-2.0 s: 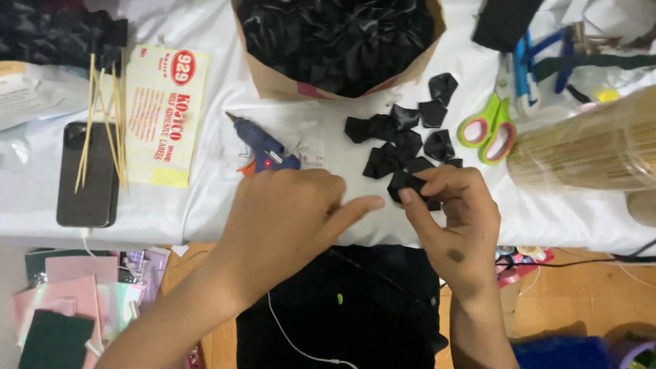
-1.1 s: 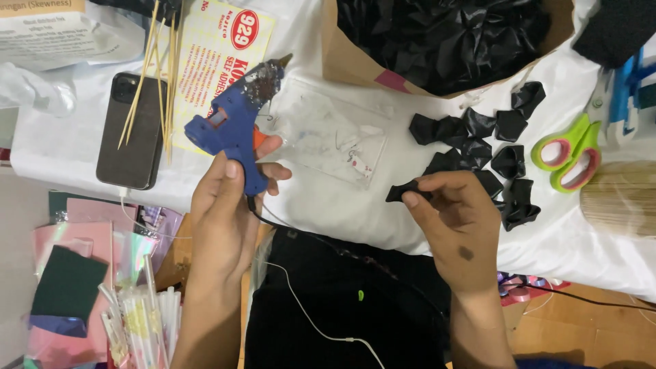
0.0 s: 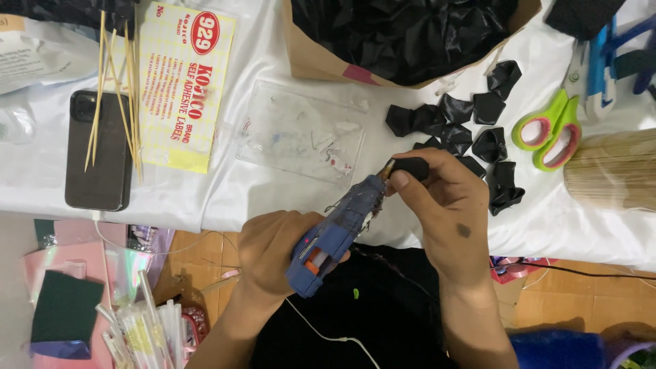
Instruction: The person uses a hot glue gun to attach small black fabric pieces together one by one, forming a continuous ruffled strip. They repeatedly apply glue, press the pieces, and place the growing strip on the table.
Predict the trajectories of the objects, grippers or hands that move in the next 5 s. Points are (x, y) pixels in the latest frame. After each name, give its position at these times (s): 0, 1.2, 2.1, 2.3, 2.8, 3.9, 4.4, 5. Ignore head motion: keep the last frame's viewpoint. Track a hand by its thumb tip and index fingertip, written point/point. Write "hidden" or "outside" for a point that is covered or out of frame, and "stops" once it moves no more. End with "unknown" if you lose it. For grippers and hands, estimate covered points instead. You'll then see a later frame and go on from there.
blue hot glue gun: (336, 234) (298, 131) stops
black fabric petal strip: (409, 168) (584, 191) (463, 194) (463, 199) (460, 204) (447, 222) (454, 216) (450, 229)
black folded fabric petal: (423, 147) (423, 147) (413, 191) (414, 192) (410, 198) (409, 217) (424, 210) hidden
left hand: (349, 252)/(322, 229) (288, 166)/(282, 138) (439, 201)/(431, 174) (442, 200)/(437, 176) (452, 204)/(446, 135) (445, 221)/(462, 183) (446, 218)/(433, 235) (287, 184)/(259, 130)
right hand: (395, 173)/(394, 163) (565, 197)/(562, 196) (451, 201)/(450, 200) (450, 203)/(446, 199) (435, 213)/(450, 192) (434, 237)/(455, 202) (465, 234)/(461, 199) (443, 227)/(437, 216)

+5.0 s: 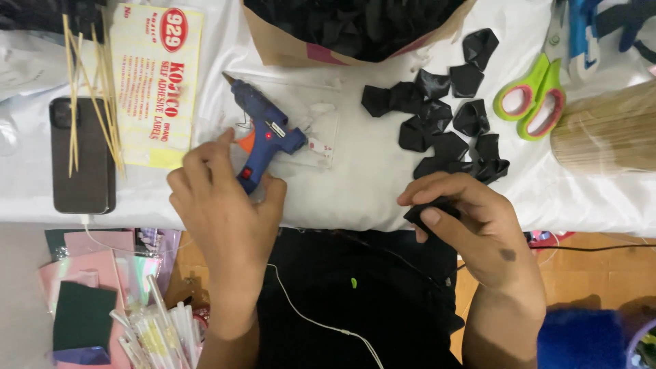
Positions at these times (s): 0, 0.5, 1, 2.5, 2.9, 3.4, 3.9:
blue hot glue gun: (266, 128) (241, 160) (353, 243) (304, 135) stops
black fabric petal strip: (430, 215) (410, 190) (421, 180) (513, 210) (485, 204) (456, 216) (448, 219)
black folded fabric petal: (428, 168) (428, 168) (428, 168) (428, 168) (428, 195) (406, 212) (401, 213)
left hand: (265, 182)/(230, 130) (251, 190)/(258, 172) (343, 259)/(333, 230) (417, 181)/(395, 169) (411, 209)/(408, 208) (421, 219)/(413, 198) (418, 221)/(421, 189)
right hand: (423, 214)/(416, 203) (396, 186)/(398, 175) (403, 180)/(411, 165) (511, 205)/(515, 194) (471, 198)/(472, 186) (435, 215)/(429, 205) (425, 222)/(431, 202)

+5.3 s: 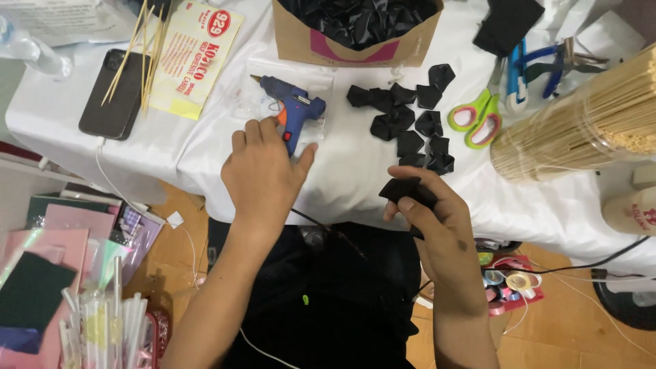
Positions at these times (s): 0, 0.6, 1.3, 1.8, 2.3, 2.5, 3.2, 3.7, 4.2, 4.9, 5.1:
blue hot glue gun: (294, 107) (191, 130) (271, 328) (259, 326) (254, 282) (252, 162) (257, 125) stops
black fabric petal strip: (408, 195) (394, 237) (351, 260) (341, 266) (353, 277) (394, 267) (424, 289) (394, 280) (383, 287) (406, 293) (376, 304)
black folded fabric petal: (412, 161) (412, 161) (412, 161) (412, 161) (412, 161) (412, 161) (410, 169) (362, 252) (356, 258) hidden hidden
left hand: (313, 147)/(273, 130) (242, 165)/(247, 173) (290, 345)/(269, 308) (277, 346)/(255, 310) (274, 296)/(248, 273) (255, 189)/(234, 164) (407, 181)/(384, 179) (366, 266)/(371, 249) (368, 274)/(369, 266) (339, 252)/(354, 229) (345, 309)/(370, 281)
right hand: (404, 199)/(390, 171) (381, 236)/(388, 231) (337, 259)/(339, 245) (326, 266)/(327, 249) (354, 274)/(348, 254) (398, 261)/(390, 248) (426, 277)/(424, 259) (389, 275)/(382, 261) (378, 286)/(368, 270) (388, 279)/(388, 267) (385, 291)/(380, 286)

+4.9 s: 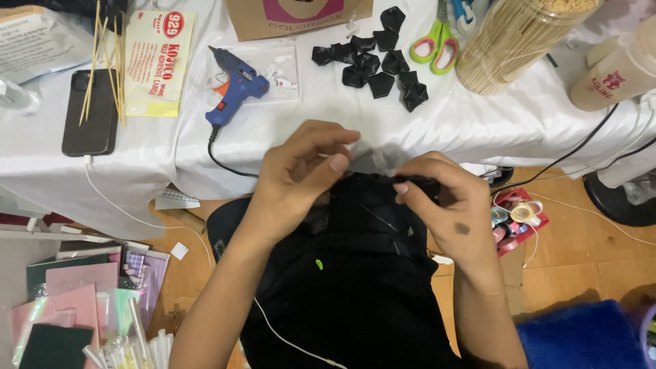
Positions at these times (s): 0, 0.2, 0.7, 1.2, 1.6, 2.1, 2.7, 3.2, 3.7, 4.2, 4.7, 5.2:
blue hot glue gun: (239, 82) (239, 82) (239, 82) (239, 82) (239, 82) (239, 82) (236, 79) (169, 80) (343, 220) (341, 216) (273, 132) (248, 93)
black fabric petal strip: (416, 189) (392, 195) (393, 204) (365, 185) (361, 181) (360, 184) (394, 180) (392, 193) (400, 173) (398, 173) (410, 157) (421, 168)
left hand: (345, 158)/(352, 137) (365, 194)/(380, 172) (314, 148)/(296, 93) (367, 192)/(367, 193) (369, 196)/(364, 196) (357, 192)/(355, 203) (233, 116)/(213, 87) (193, 91)/(213, 92) (341, 228)/(332, 211) (332, 223)/(323, 217) (273, 159)/(248, 127) (297, 115)/(300, 86)
right hand: (397, 183)/(394, 172) (397, 190)/(391, 183) (398, 193)/(390, 190) (374, 196)/(392, 182) (376, 200)/(385, 181) (372, 200)/(378, 179) (392, 169)/(392, 163) (388, 167)/(390, 158) (386, 168)/(391, 153) (386, 166)/(390, 151) (412, 151)/(412, 138) (424, 164)/(422, 151)

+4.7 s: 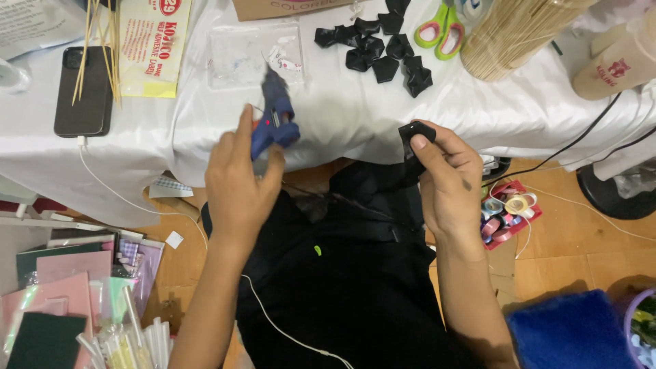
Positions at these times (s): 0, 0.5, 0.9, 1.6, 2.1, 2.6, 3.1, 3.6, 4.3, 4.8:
blue hot glue gun: (275, 115) (248, 74) stops
black fabric petal strip: (414, 144) (425, 155) (413, 160) (378, 175) (371, 176) (356, 177) (355, 179) (359, 161) (366, 161) (368, 174)
black folded fabric petal: (358, 60) (358, 60) (352, 67) (353, 176) (342, 175) (331, 164) hidden hidden hidden hidden
left hand: (274, 143)/(248, 110) (298, 99)/(302, 68) (333, 72)/(349, 67) (366, 157)/(369, 143) (353, 193)/(357, 154) (343, 162)/(329, 155) (353, 162)/(339, 160) (357, 167)/(346, 134) (372, 176)/(373, 177) (375, 176)/(383, 185)
right hand: (417, 137)/(416, 124) (428, 151)/(426, 138) (413, 157)/(412, 143) (373, 174)/(366, 166) (368, 173)/(361, 165) (357, 176)/(353, 166) (357, 179)/(349, 170) (362, 163)/(361, 150) (370, 152)/(375, 168) (376, 153)/(379, 131)

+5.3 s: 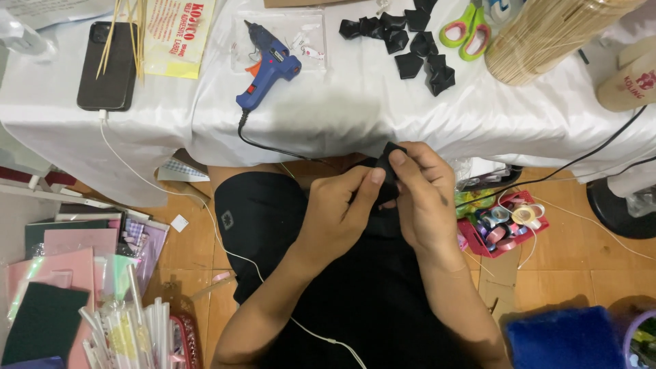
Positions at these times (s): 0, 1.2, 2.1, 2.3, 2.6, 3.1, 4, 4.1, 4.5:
blue hot glue gun: (271, 60) (226, 60) (370, 198) (370, 197) (356, 193) (273, 58) stops
black fabric petal strip: (388, 169) (435, 156) (422, 159) (423, 159) (421, 159) (456, 169) (424, 159) (422, 158) (406, 165)
black folded fabric petal: (409, 66) (409, 66) (409, 66) (409, 66) (409, 66) (409, 66) (411, 82) (409, 94) (348, 115)
left hand: (379, 168)/(390, 194) (247, 67)/(244, 85) (368, 201)/(353, 197) (368, 198)/(352, 196) (358, 196)/(338, 192) (280, 86)/(260, 59) (395, 96)/(396, 92) (395, 110)/(397, 110) (338, 128)/(351, 134)
right hand: (399, 153)/(389, 152) (439, 137)/(434, 129) (417, 154)/(415, 146) (416, 151)/(415, 145) (416, 148)/(415, 139) (457, 159)/(455, 153) (420, 149)/(418, 142) (419, 148)/(416, 142) (403, 154)/(398, 143)

